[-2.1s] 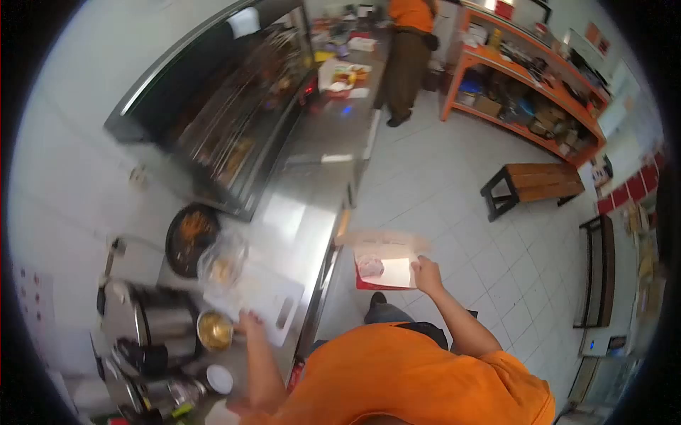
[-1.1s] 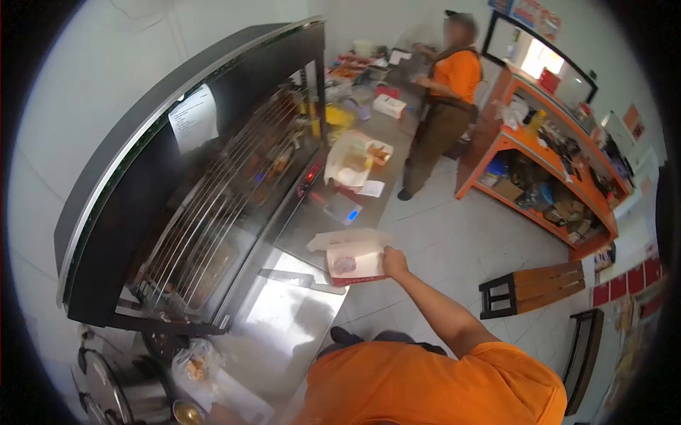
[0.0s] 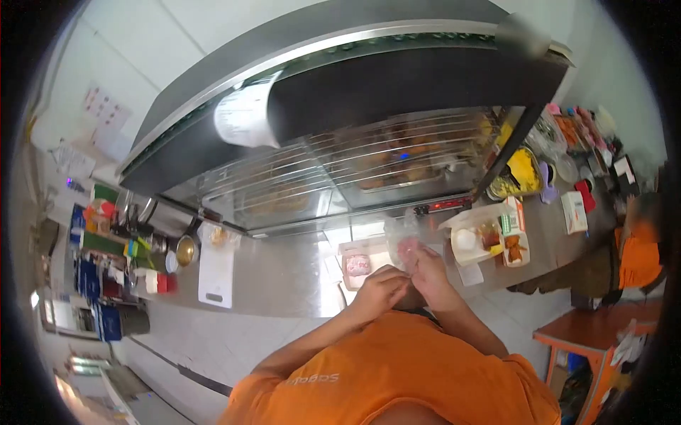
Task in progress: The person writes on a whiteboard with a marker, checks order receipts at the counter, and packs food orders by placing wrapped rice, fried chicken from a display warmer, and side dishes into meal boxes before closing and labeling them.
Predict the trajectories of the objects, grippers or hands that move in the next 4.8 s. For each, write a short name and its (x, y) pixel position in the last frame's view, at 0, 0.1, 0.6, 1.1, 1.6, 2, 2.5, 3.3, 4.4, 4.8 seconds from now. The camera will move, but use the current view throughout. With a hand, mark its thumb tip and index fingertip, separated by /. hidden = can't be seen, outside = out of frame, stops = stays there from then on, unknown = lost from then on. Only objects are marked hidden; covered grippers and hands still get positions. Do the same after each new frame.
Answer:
fried chicken drumstick: hidden hidden hidden hidden hidden hidden hidden (381, 265) (375, 152) hidden
left hand: (405, 288)/(407, 283) (412, 285)/(415, 279) (341, 276)/(338, 269) (301, 284)/(301, 281) (293, 297)/(292, 293) (288, 305)/(286, 304) (286, 306)/(285, 304) (305, 299)/(306, 297) (309, 310)/(309, 308) (300, 317)/(300, 315)
right hand: (415, 242)/(405, 238) (437, 230)/(420, 224) (478, 165)/(493, 156) (440, 172)/(451, 165) (428, 144)/(443, 143) (465, 136)/(470, 139) (482, 137)/(485, 136) (392, 263)/(389, 259) (376, 159)/(376, 152) (439, 145)/(449, 135)

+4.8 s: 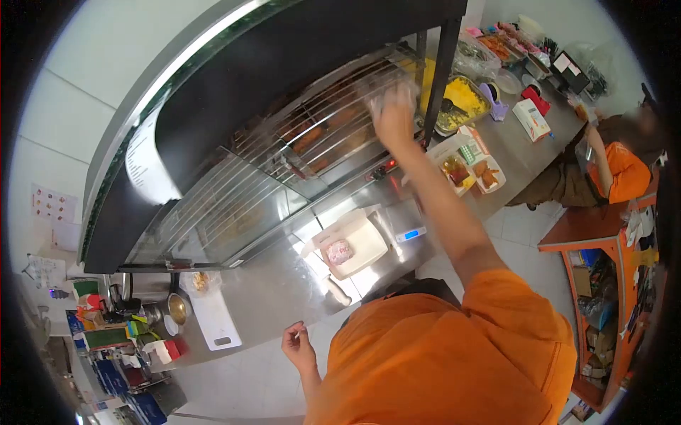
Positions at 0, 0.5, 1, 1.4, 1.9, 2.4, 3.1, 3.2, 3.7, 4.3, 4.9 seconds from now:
red and white cardboard meal box: (352, 245) (352, 245) (352, 245) (352, 245) (352, 245) (352, 245) (363, 243) (388, 235) (530, 158) (512, 152) (512, 152)
paper-wrapped rice ball: (338, 252) (338, 252) (338, 252) (338, 252) (338, 252) (338, 252) (345, 246) (371, 238) (524, 156) hidden hidden
printed order receipt: (149, 165) (149, 165) (149, 165) (149, 165) (149, 165) (149, 165) (149, 165) (204, 139) (468, 192) (430, 61) (411, 100)
round fried chicken piece: hidden hidden hidden (385, 172) (359, 247) (358, 244) (378, 238) (405, 229) (543, 159) (525, 140) (525, 140)
black serving scoop: (451, 107) (451, 107) (451, 107) (451, 107) (451, 107) (451, 107) (451, 107) (451, 107) (451, 107) (452, 103) (432, 111)
left hand: (304, 326)/(303, 324) (310, 321)/(309, 319) (313, 319)/(312, 317) (311, 317)/(311, 317) (311, 303)/(309, 299) (258, 311)/(252, 310) (161, 191)/(117, 198) (222, 197)/(178, 186) (468, 204)/(464, 180) (466, 95)/(449, 72) (415, 90)/(417, 94)
right hand: (367, 100)/(373, 88) (361, 64)/(365, 57) (384, 90)/(383, 79) (393, 178)/(391, 168) (350, 233)/(348, 229) (357, 239)/(355, 238) (398, 230)/(397, 232) (428, 221)/(426, 222) (552, 152)/(550, 151) (465, 101)/(465, 100) (442, 121)/(441, 123)

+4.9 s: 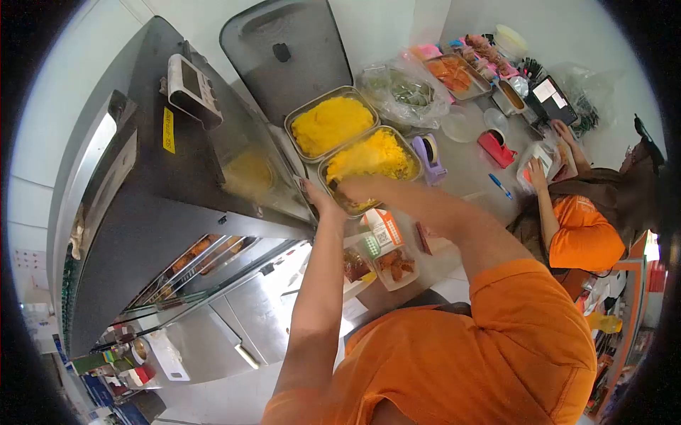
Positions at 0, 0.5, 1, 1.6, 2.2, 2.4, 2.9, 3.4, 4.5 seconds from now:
printed order receipt: (301, 185) (294, 174) (302, 201) (313, 194) (362, 254) (382, 246) (368, 250) (419, 209) (430, 241)
black serving scoop: (337, 186) (363, 182) (346, 202) (365, 177) (468, 226) (462, 233) (456, 197) (381, 160) (381, 160)
left hand: (300, 178)/(313, 172) (306, 167)/(312, 167) (312, 189)/(320, 182) (327, 190)/(328, 184) (375, 289)/(358, 265) (395, 289)/(377, 260) (380, 283)/(369, 260) (413, 228)/(400, 205) (423, 252)/(415, 231)
right hand: (346, 200)/(347, 200) (372, 185)/(375, 186) (363, 198)/(364, 197) (376, 175)/(381, 177) (480, 237)/(479, 234) (479, 250)/(479, 244) (475, 216)/(474, 211) (406, 93)/(405, 87) (468, 221)/(469, 218)

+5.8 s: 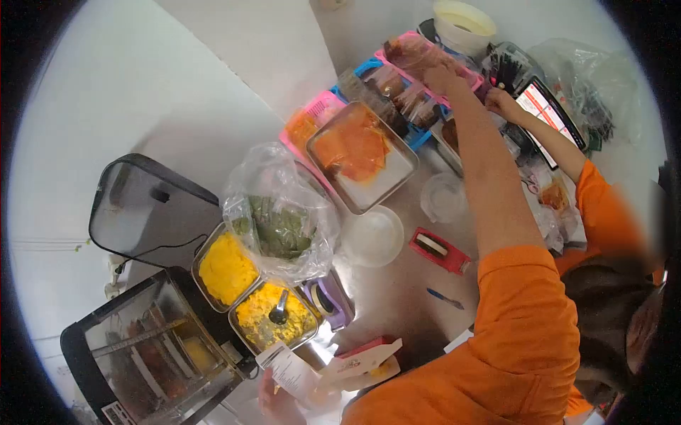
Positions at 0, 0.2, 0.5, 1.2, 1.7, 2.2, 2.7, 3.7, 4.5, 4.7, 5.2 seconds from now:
red and white cardboard meal box: (364, 364) (364, 364) (364, 364) (364, 364) (356, 363) (348, 367) (348, 367) (368, 372) (370, 369) stops
paper-wrapped rice ball: (347, 365) (347, 365) (347, 365) (347, 365) (341, 363) (334, 365) (334, 365) (371, 353) hidden hidden hidden
printed order receipt: (293, 372) (291, 375) (274, 397) outside outside (416, 334) (419, 339) stops
round fried chicken piece: (374, 359) (374, 359) (374, 359) (374, 359) (369, 356) (357, 357) (357, 357) (370, 377) hidden hidden hidden
portion of scrambled egg: (378, 372) (378, 372) (378, 372) (375, 371) (374, 371) (365, 371) (365, 371) (351, 373) (353, 354) hidden hidden
small brown sauce packet: hidden hidden (437, 70) (344, 402) (347, 375) (340, 377) (340, 377) hidden hidden hidden hidden
blue pen: (445, 299) (445, 299) (445, 299) (445, 299) (445, 299) (447, 314) (435, 336) (417, 346) stops
left hand: (264, 392)/(270, 371) (264, 396)/(268, 373) (260, 411)/(257, 391) outside outside (414, 345)/(405, 331) (412, 350)/(406, 334) (372, 415)/(373, 412) (344, 400)/(329, 389) (343, 390)/(338, 381) (346, 380)/(340, 371)
right hand: (429, 81)/(431, 79) (427, 79)/(427, 75) (434, 68)/(435, 62) (342, 402)/(343, 401) (390, 366)/(392, 352) (446, 322)/(444, 306) (428, 336)/(427, 336) (396, 376)/(394, 365) (396, 375)/(392, 360) (391, 375)/(391, 360) (383, 368)/(386, 360)

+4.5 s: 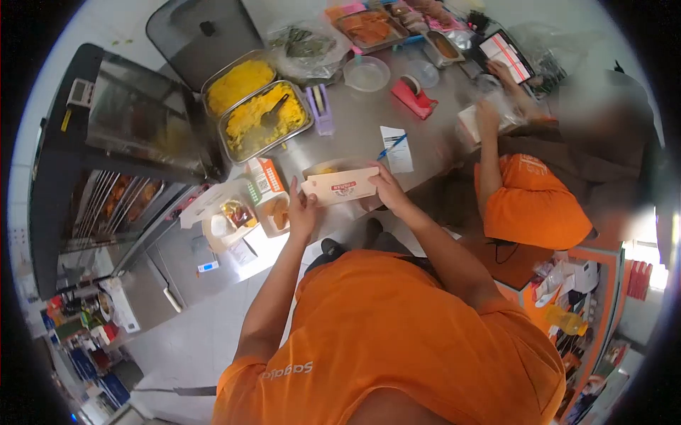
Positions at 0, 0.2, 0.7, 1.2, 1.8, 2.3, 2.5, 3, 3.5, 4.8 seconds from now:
red and white cardboard meal box: (340, 184) (340, 179) (341, 182) (342, 184) (344, 186) (350, 190) (352, 198) (344, 184) stops
printed order receipt: (397, 150) (397, 150) (397, 150) (397, 150) (397, 150) (397, 150) (397, 150) (387, 135) (346, 186) (336, 183)
left hand: (312, 195)/(299, 180) (312, 191)/(308, 185) (317, 180)/(315, 164) (318, 164)/(319, 163) (318, 166)/(319, 169) (323, 168)/(323, 171) (329, 174)/(328, 175) (332, 162)/(317, 151) (337, 185)/(334, 175) (336, 195)/(328, 174)
right hand: (370, 179)/(367, 166) (365, 171)/(366, 164) (358, 166)/(362, 157) (339, 138)/(345, 126) (325, 126)/(330, 132) (336, 166)/(336, 159) (346, 182)/(345, 167) (376, 127)/(379, 119) (318, 115)/(331, 109) (328, 136)/(338, 129)

